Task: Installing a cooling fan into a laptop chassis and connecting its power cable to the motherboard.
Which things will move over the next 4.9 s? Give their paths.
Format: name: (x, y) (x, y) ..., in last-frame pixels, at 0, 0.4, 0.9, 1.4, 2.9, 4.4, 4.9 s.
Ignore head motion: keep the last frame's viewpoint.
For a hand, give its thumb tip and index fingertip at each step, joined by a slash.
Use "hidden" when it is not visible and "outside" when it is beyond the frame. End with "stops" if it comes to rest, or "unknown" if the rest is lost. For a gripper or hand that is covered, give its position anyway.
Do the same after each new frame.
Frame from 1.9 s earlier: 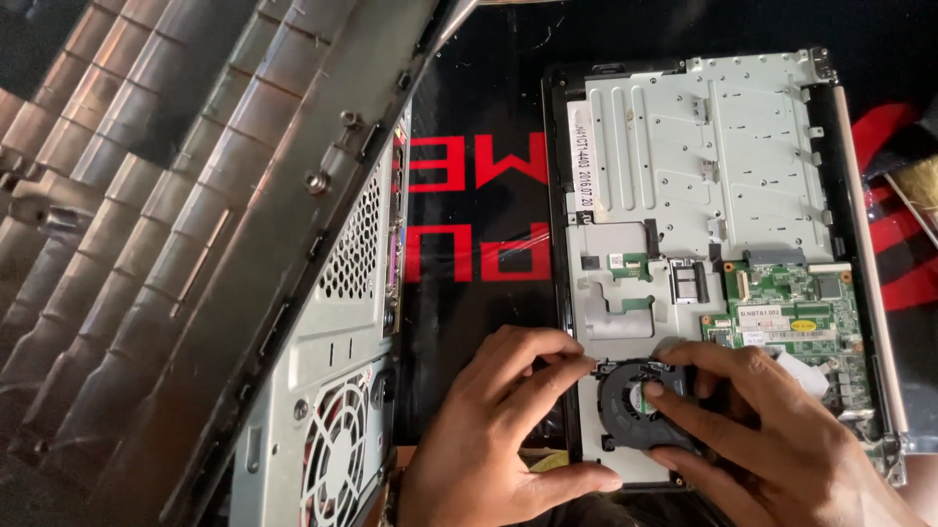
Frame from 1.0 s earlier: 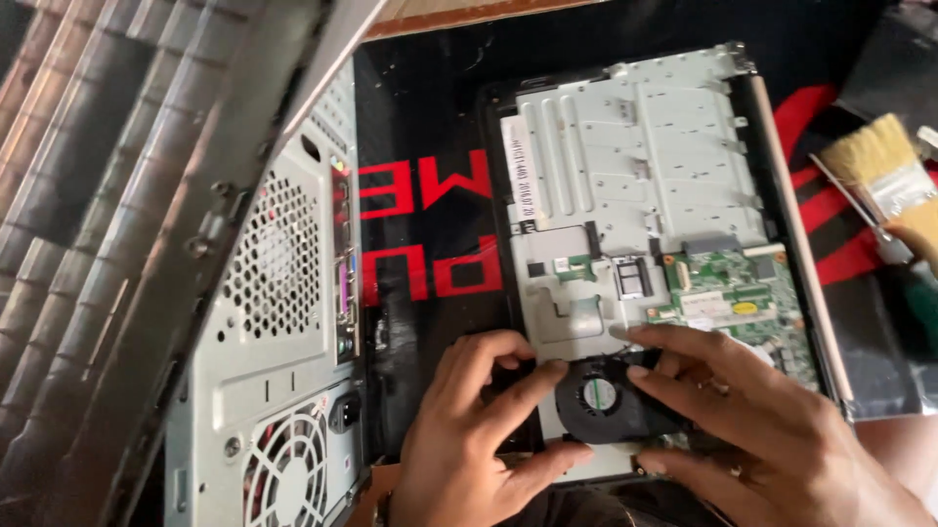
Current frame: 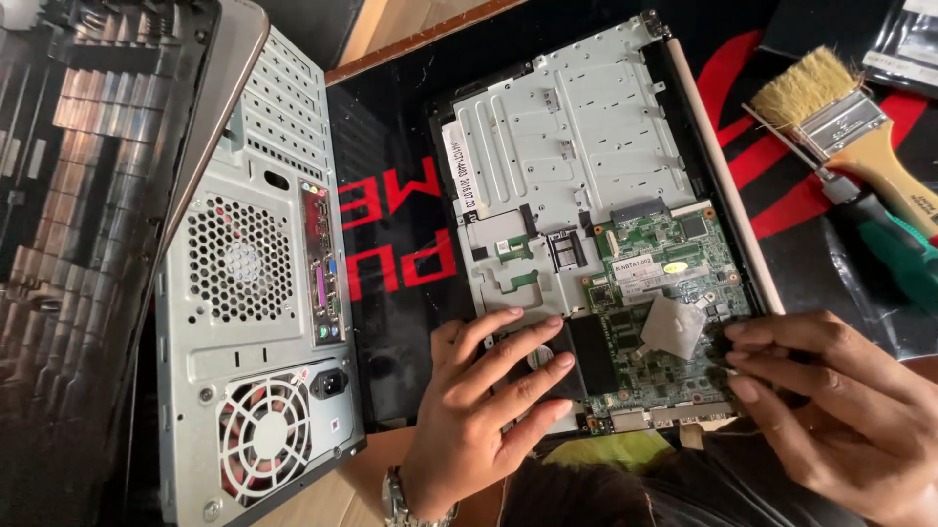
black laptop cooling fan: (539, 363) (540, 365) (549, 367) (549, 367) (545, 371) (545, 368) (543, 383)
right hand: (738, 383)/(744, 363) (781, 389)/(781, 367) (775, 388)/(778, 363) (773, 392)/(775, 371) (766, 390)/(771, 362) (758, 387)/(768, 361) (762, 393)/(771, 369)

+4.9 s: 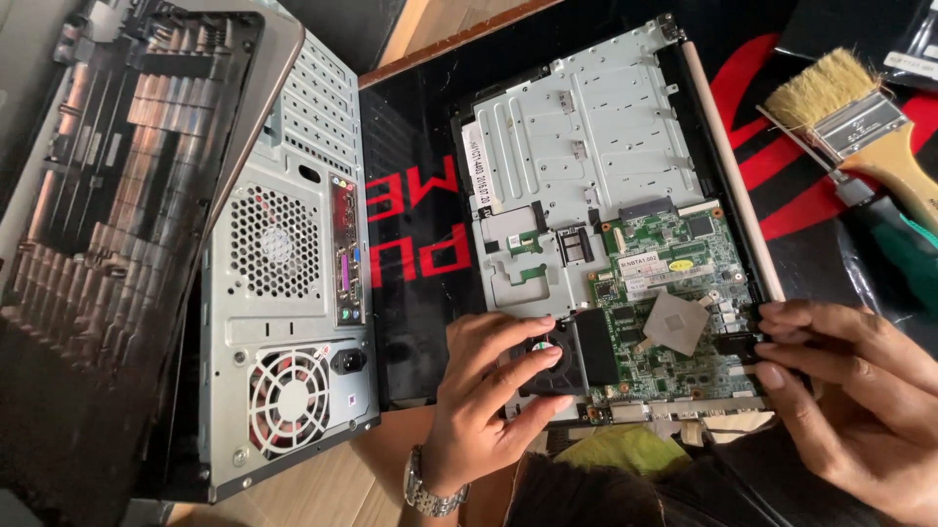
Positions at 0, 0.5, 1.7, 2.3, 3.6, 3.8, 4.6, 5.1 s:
left hand: (572, 395)/(562, 354) (542, 392)/(551, 366) (539, 402)/(557, 350) (559, 383)/(542, 339) (537, 395)/(527, 344) (533, 395)/(527, 350) (539, 397)/(533, 358) (531, 398)/(531, 362)
right hand: (760, 376)/(770, 353) (761, 378)/(771, 351) (761, 378)/(772, 354) (805, 391)/(801, 375) (783, 380)/(791, 355) (777, 381)/(790, 353) (774, 382)/(784, 351) (789, 377)/(797, 354)

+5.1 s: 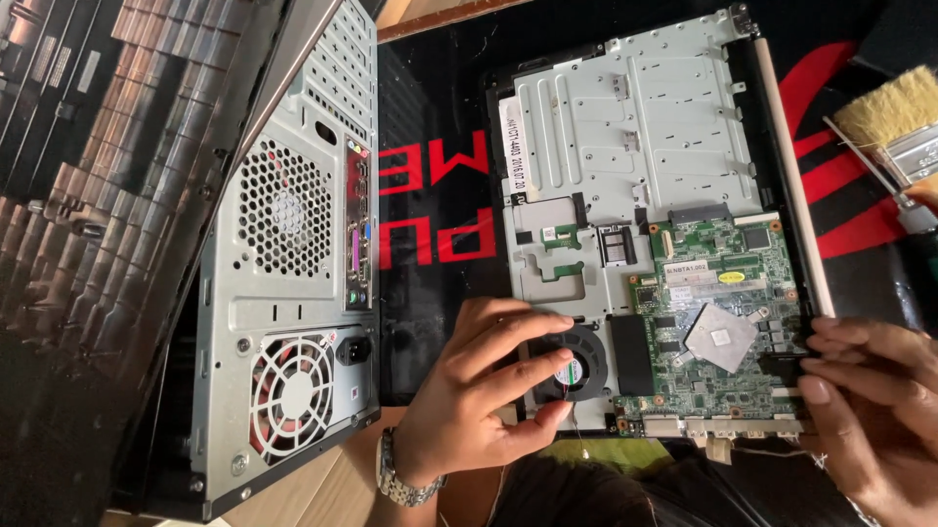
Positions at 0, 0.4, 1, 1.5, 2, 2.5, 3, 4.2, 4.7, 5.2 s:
black laptop cooling fan: (570, 366) (567, 371) (545, 374) (529, 374) (533, 369) (508, 369) (514, 374) (529, 379) (573, 319) (542, 315)
left hand: (562, 403)/(573, 366) (562, 404)/(566, 369) (525, 419)/(514, 364) (510, 448)/(492, 383) (502, 445)/(492, 389) (510, 438)/(514, 381) (516, 437)/(520, 392) (526, 435)/(523, 380) (520, 451)/(500, 381) (513, 449)/(493, 380)
right hand: (807, 395)/(819, 373) (801, 403)/(818, 374) (808, 406)/(842, 337) (586, 420)/(573, 373) (600, 415)/(577, 373) (591, 411)/(565, 371) (579, 420)/(560, 369) (589, 417)/(578, 366) (614, 358)/(626, 285) (599, 352)/(577, 306)

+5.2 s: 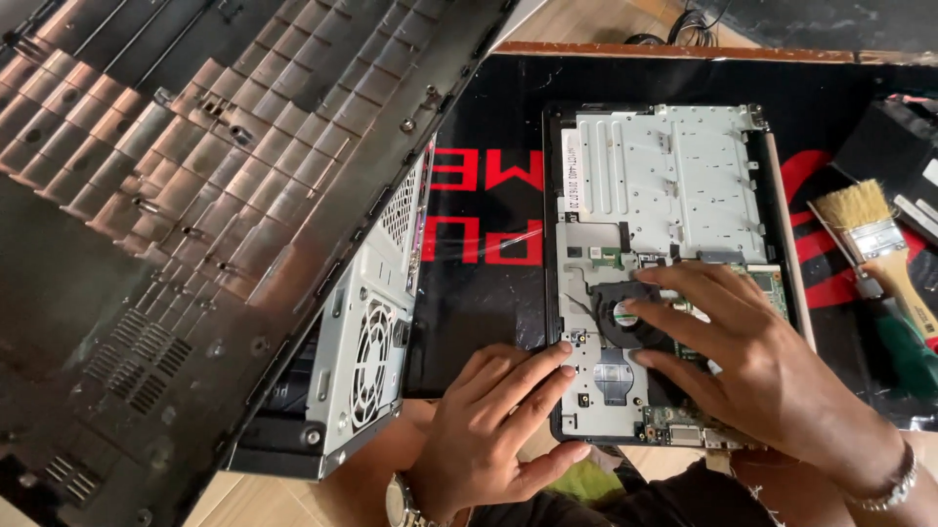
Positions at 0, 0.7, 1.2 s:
black laptop cooling fan: (627, 313) (756, 380) (649, 525)
left hand: (586, 439)/(571, 371) (624, 459)/(587, 353) (641, 522)/(645, 520)
right hand: (645, 360)/(632, 316) (744, 428)/(778, 362) outside/(669, 520)

